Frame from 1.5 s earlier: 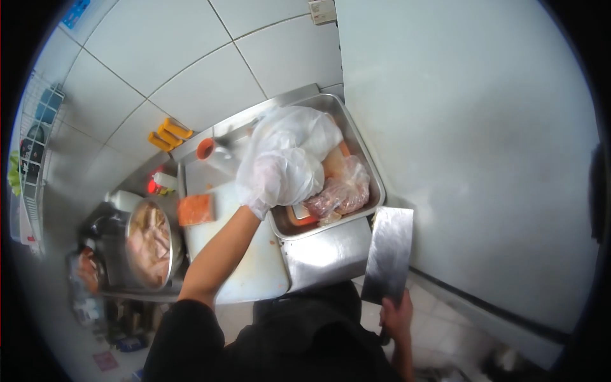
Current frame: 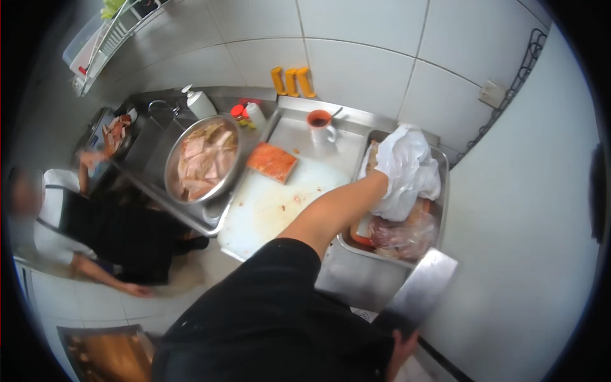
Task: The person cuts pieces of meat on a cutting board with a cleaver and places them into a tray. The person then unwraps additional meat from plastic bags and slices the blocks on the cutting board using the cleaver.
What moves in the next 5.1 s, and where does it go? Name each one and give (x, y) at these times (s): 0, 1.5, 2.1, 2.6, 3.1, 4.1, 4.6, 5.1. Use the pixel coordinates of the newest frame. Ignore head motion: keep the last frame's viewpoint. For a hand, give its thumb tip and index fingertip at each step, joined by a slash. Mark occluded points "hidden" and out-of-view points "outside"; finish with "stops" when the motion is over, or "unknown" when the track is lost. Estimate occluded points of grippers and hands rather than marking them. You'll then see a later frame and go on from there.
steel cleaver: (418, 294) (416, 296) (404, 289) (418, 301) (430, 288) (325, 271) (294, 286) (291, 294)
white plastic bag: (408, 172) (376, 198) (376, 198) (380, 201) (391, 205) (385, 210) stops
large block of cured meat: hidden (313, 176) (278, 217) (283, 216) (283, 216) (274, 219) (246, 204) (242, 230)
clear plastic wrap: hidden (316, 175) (275, 218) (282, 217) (282, 217) (271, 218) (241, 202) (236, 231)
left hand: (405, 126)/(413, 132) (303, 187)/(306, 181) (308, 209)/(299, 190) (348, 192)/(342, 184) (392, 267)/(400, 247) (283, 213)/(288, 211) (256, 226)/(265, 215) (251, 242)/(255, 229)
right hand: (395, 327)/(412, 318) (400, 332)/(411, 322) (393, 325)/(398, 319) (397, 336)/(407, 327) (406, 325)/(415, 317) (324, 305)/(334, 298) (279, 313)/(288, 308) (284, 323)/(289, 319)

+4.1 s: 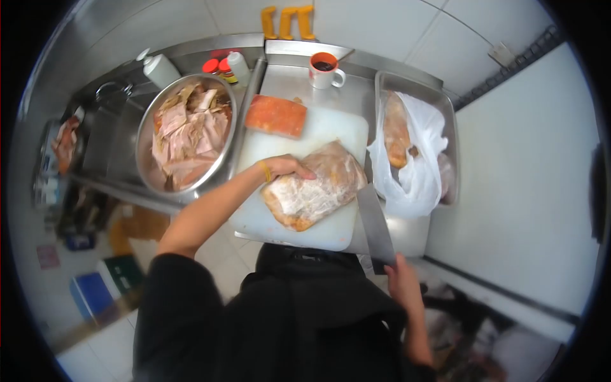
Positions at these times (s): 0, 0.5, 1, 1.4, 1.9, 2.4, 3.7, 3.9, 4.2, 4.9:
steel cleaver: (376, 229) (348, 254) (354, 265) (319, 223) (283, 186) (285, 205) (336, 237) (327, 222) (313, 223) (371, 296)
large block of cured meat: (313, 185) (285, 175) (292, 205) (274, 187) (274, 179) (284, 180) (299, 179) (292, 180) (279, 194) (306, 183)
clear plastic wrap: (313, 185) (280, 175) (288, 215) (262, 192) (264, 176) (277, 176) (292, 183) (277, 182) (258, 195) (302, 192)
left hand: (313, 175)/(310, 171) (288, 199)/(297, 183) (285, 219)/(288, 202) (262, 200)/(266, 180) (268, 208)/(268, 185) (284, 205)/(284, 178) (255, 194)/(258, 195) (253, 209)/(255, 210) (246, 232)/(245, 234) (321, 169)/(313, 166)
right hand: (387, 264)/(394, 255) (343, 289)/(349, 280) (356, 298)/(357, 291) (331, 249)/(343, 229) (290, 202)/(300, 199) (288, 222)/(305, 216) (336, 281)/(346, 270) (333, 262)/(346, 250) (317, 260)/(327, 253) (353, 325)/(358, 319)

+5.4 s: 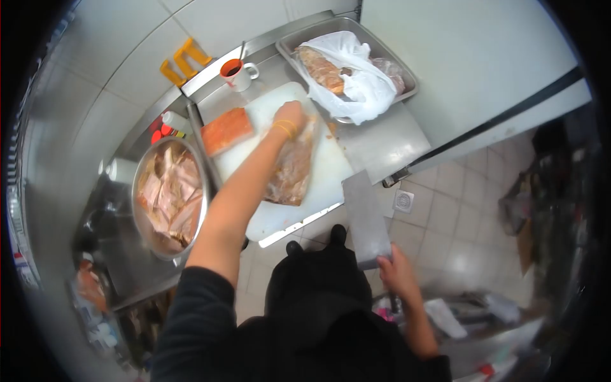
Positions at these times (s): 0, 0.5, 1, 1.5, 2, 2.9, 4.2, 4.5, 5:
steel cleaver: (367, 223) (389, 234) (385, 224) (340, 220) (335, 201) (333, 184) (330, 173) (328, 172) (327, 170)
large block of cured meat: (291, 160) (277, 165) (281, 163) (280, 173) (269, 168) stops
clear plastic wrap: (291, 158) (286, 161) (275, 178) (266, 177) (280, 163) (274, 171) (257, 173) (257, 178) (262, 175)
left hand: (304, 115)/(299, 108) (309, 120)/(303, 117) (261, 243)/(257, 239) (255, 172)/(250, 153) (278, 123)/(276, 120) (302, 134)/(290, 130) (256, 125)/(255, 128) (258, 130)/(250, 126) (276, 133)/(268, 131)
right hand: (380, 256)/(382, 253) (393, 264)/(396, 262) (387, 261)/(388, 255) (348, 254)/(350, 247) (346, 235)/(349, 230) (349, 211)/(351, 205) (348, 201)/(353, 195) (349, 198)/(354, 194) (348, 197)/(353, 190)

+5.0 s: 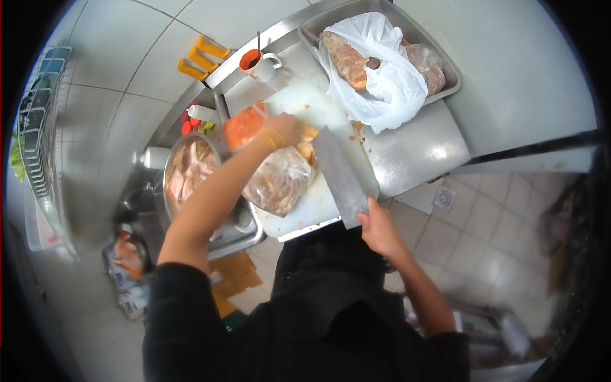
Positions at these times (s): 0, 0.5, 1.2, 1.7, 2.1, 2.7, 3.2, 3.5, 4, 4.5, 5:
steel cleaver: (341, 180) (342, 181) (342, 179) (342, 177) (341, 177) (343, 178) (324, 194) (306, 194) (278, 206) (256, 188) (261, 160)
clear plastic wrap: (279, 176) (272, 166) (272, 166) (279, 172) (277, 174) (272, 175) (273, 178) (264, 190) (252, 192) (265, 187) (291, 205)
left hand: (294, 132)/(287, 129) (279, 110)/(275, 109) (253, 135)/(252, 137) (293, 126)/(283, 125) (293, 126)/(284, 125) (251, 165)/(251, 159) (263, 156)/(275, 146) (253, 186)/(264, 177) (263, 211)/(259, 184) (271, 205)/(274, 197) (298, 234)/(298, 236)
right hand: (360, 212)/(368, 204) (360, 215)/(367, 205) (361, 211)/(368, 200) (362, 209)/(369, 194) (360, 212)/(369, 191) (361, 209)/(368, 193) (346, 231)/(353, 220) (334, 235)/(334, 222) (304, 243)/(304, 231) (280, 219)/(283, 206) (281, 179)/(288, 169)

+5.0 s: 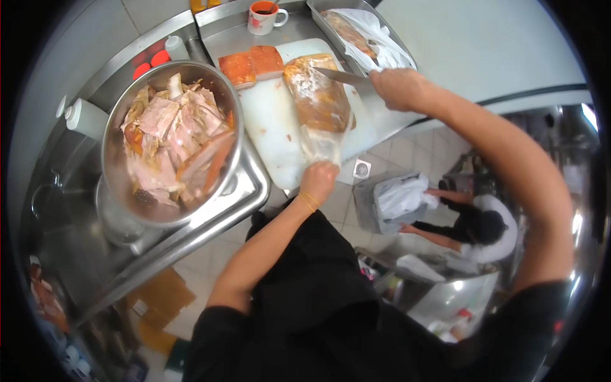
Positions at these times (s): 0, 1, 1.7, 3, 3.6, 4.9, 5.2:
steel cleaver: (346, 78) (376, 75) (348, 78) (344, 88) (356, 89) (394, 112) (396, 118)
large block of cured meat: (318, 94) (318, 94) (318, 94) (318, 94) (318, 94) (318, 98) (337, 86)
clear plastic wrap: (321, 143) (440, 13) (267, 155) (154, 174) (158, 150) hidden hidden
left hand: (330, 173)/(332, 174) outside (303, 158)/(288, 148) (146, 202)/(148, 199) (170, 155)/(167, 155) (308, 101)/(297, 109) (329, 97)/(307, 97)
right hand: (386, 91)/(385, 87) (410, 71)/(399, 69) (390, 63)/(383, 57) (388, 90)/(381, 82) (403, 105)/(394, 83) (415, 127)/(413, 125) (415, 135)/(414, 133)

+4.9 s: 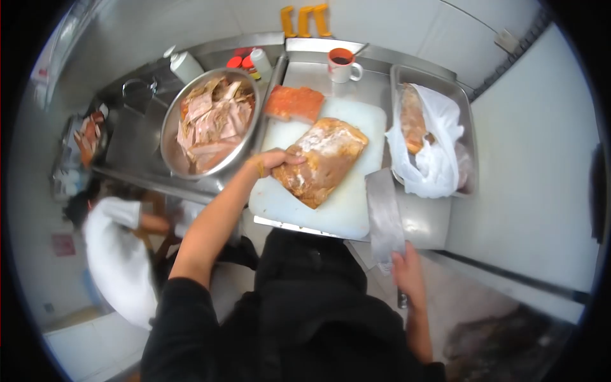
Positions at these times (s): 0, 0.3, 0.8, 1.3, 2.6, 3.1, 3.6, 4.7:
steel cleaver: (386, 220) (392, 228) (385, 220) (386, 162) (382, 146) (370, 158) (366, 156) (372, 163)
large block of cured meat: (320, 161) (331, 158) (337, 180) (322, 176) (322, 161) (313, 176) (320, 177) (320, 175)
left hand: (304, 158)/(303, 161) (315, 163)/(308, 154) (324, 196)/(330, 175) (332, 162)/(327, 147) (334, 146)/(325, 132) (331, 160)/(326, 150) (346, 162)/(339, 151) (351, 158)/(347, 144)
right hand: (396, 249)/(397, 246) (399, 259)/(401, 256) (386, 251)/(388, 245) (398, 194)/(405, 190) (396, 179)/(396, 168) (383, 184)/(383, 175) (385, 172)/(383, 166) (379, 194)/(387, 184)

